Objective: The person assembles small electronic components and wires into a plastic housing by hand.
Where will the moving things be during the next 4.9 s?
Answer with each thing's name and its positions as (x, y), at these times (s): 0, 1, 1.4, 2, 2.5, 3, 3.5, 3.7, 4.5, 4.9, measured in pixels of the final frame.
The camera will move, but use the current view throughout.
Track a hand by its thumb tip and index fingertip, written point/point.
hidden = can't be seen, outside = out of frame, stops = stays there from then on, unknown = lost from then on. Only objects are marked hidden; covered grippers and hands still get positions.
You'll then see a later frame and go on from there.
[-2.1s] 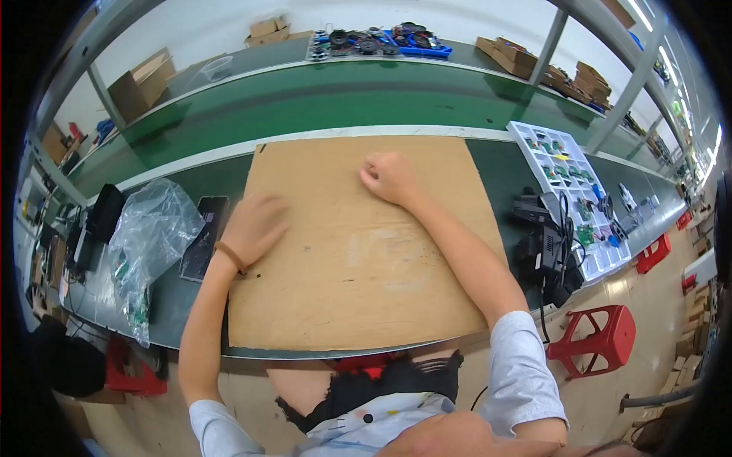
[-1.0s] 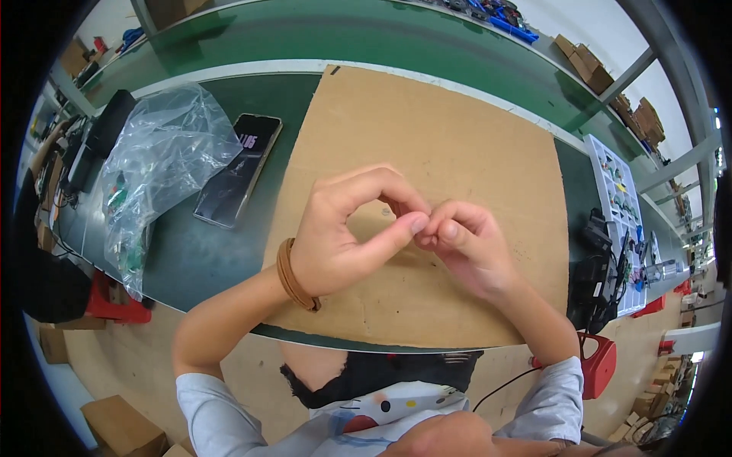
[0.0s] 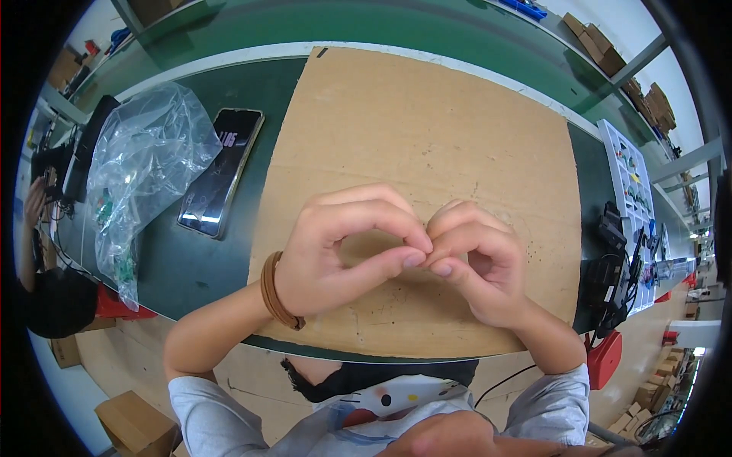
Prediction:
left hand: (410, 263)/(419, 249) (400, 265)/(410, 252) (407, 243)/(404, 237) (415, 276)/(421, 260) (413, 274)/(412, 265) (408, 272)/(413, 263) (418, 264)/(416, 265) (421, 262)/(416, 269) (430, 284)/(424, 286) (426, 286)/(416, 282)
right hand: (428, 265)/(429, 261) (421, 276)/(422, 258) (435, 266)/(431, 252) (457, 249)/(446, 275) (423, 267)/(440, 274) (421, 257)/(451, 254) (419, 283)/(436, 268) (420, 279)/(438, 268) (452, 262)/(465, 260) (440, 285)/(467, 294)

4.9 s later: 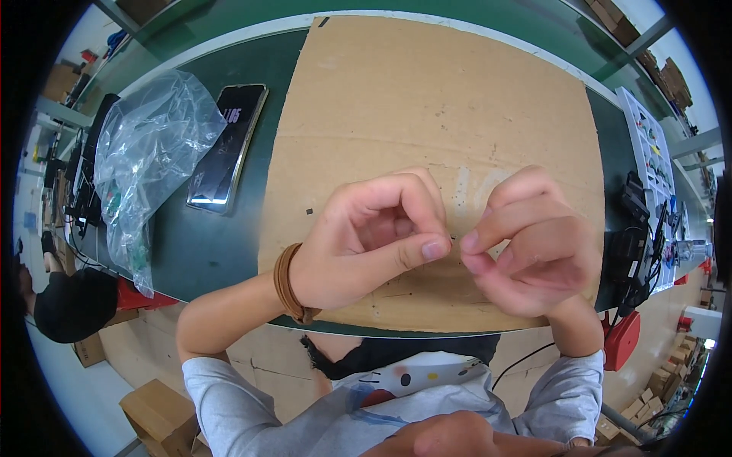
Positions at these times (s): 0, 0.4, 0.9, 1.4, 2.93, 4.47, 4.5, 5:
left hand: (442, 254)/(432, 249) (440, 264)/(432, 256) (439, 276)/(431, 260) (438, 279)/(427, 271) (428, 275)/(417, 271) (440, 280)/(427, 275) (440, 280)/(427, 274) (385, 202)/(378, 185)
right hand: (458, 253)/(487, 262) (453, 248)/(480, 265) (461, 273)/(488, 276) (463, 258)/(475, 245) (446, 278)/(463, 264) (459, 276)/(470, 263) (460, 276)/(471, 263) (423, 225)/(420, 212)

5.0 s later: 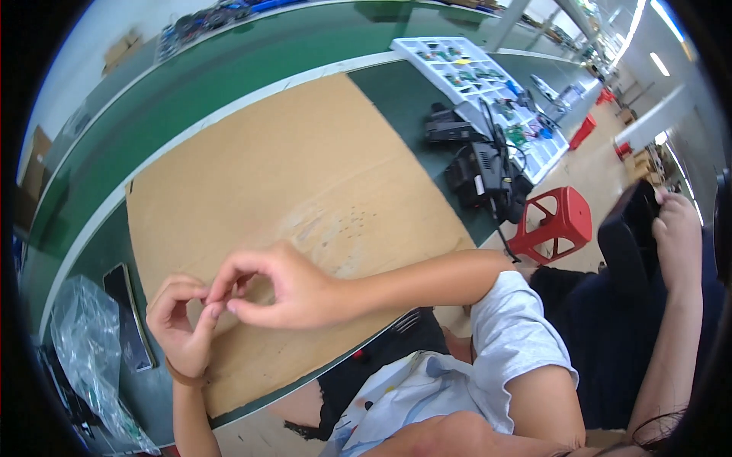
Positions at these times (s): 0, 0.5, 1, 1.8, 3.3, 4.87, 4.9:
left hand: (217, 302)/(205, 295) (200, 291)/(197, 286) (212, 295)/(198, 291) (207, 290)/(218, 297) (244, 326)/(229, 310) (261, 337)/(242, 330) (260, 337)/(241, 330)
right hand: (232, 307)/(224, 300) (221, 292)/(218, 288) (220, 294)/(210, 287) (245, 265)/(223, 267) (248, 305)/(242, 311) (249, 324)/(250, 323) (249, 324)/(249, 323)

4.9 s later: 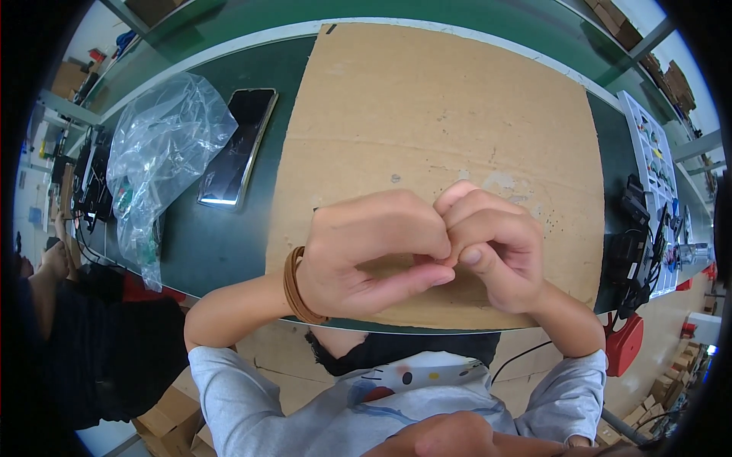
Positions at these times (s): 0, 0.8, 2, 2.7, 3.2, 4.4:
left hand: (443, 278)/(440, 261) (437, 275)/(435, 259) (419, 257)/(425, 247) (425, 273)/(441, 269) (434, 272)/(442, 268) (421, 293)/(447, 283)
right hand: (449, 259)/(444, 257) (454, 262)/(448, 264) (460, 258)/(450, 278) (472, 253)/(462, 291) (475, 263)/(466, 297) (474, 247)/(464, 292)

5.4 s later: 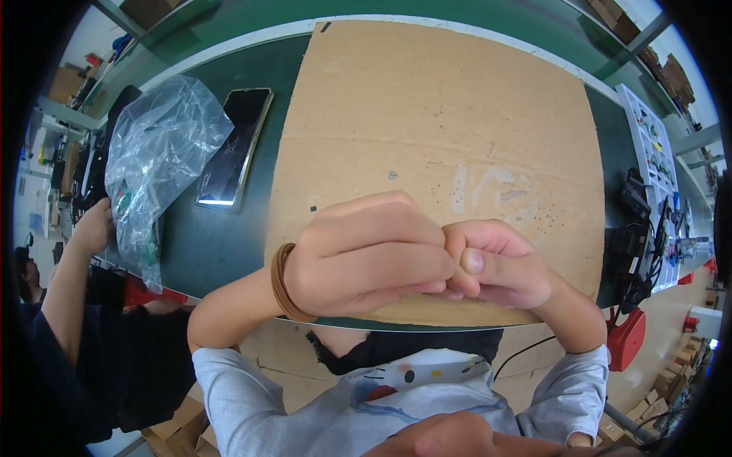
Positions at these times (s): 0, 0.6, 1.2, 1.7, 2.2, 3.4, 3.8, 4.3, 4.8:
left hand: (432, 286)/(441, 273) (429, 269)/(433, 255) (421, 258)/(432, 254) (412, 237)/(425, 229) (406, 241)/(416, 229) (416, 231)/(426, 232) (413, 217)/(424, 207) (426, 230)/(429, 228) (422, 215)/(419, 205)
right hand: (474, 252)/(460, 291) (453, 283)/(448, 291) (443, 277)/(434, 255) (453, 265)/(442, 231) (447, 268)/(434, 235) (443, 256)/(439, 230) (445, 240)/(437, 216) (459, 221)/(448, 189) (451, 222)/(440, 211)

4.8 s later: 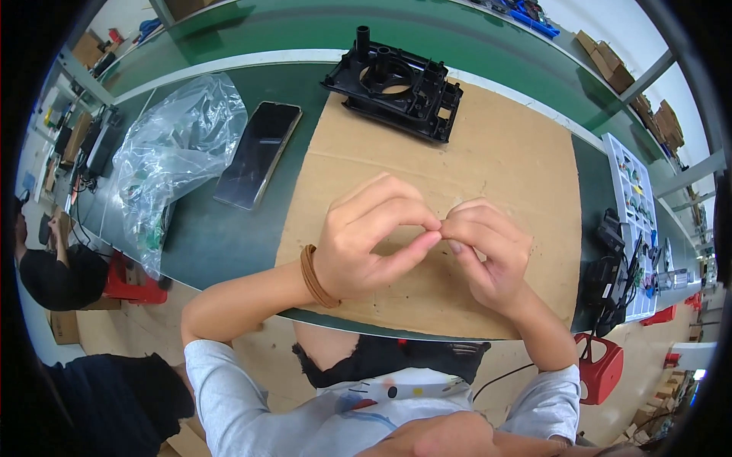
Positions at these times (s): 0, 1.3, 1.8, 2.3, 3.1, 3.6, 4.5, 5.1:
left hand: (428, 231)/(428, 220) (449, 229)/(439, 215) (435, 229)/(440, 222) (377, 273)/(392, 242) (406, 205)/(426, 175) (449, 251)/(462, 211) (361, 228)/(379, 189) (383, 214)/(412, 186)
right hand: (449, 240)/(442, 229) (462, 216)/(457, 207) (451, 235)/(456, 226) (421, 250)/(443, 236) (477, 211)/(474, 211) (480, 212)/(477, 213) (420, 205)/(423, 211) (458, 183)/(468, 174)

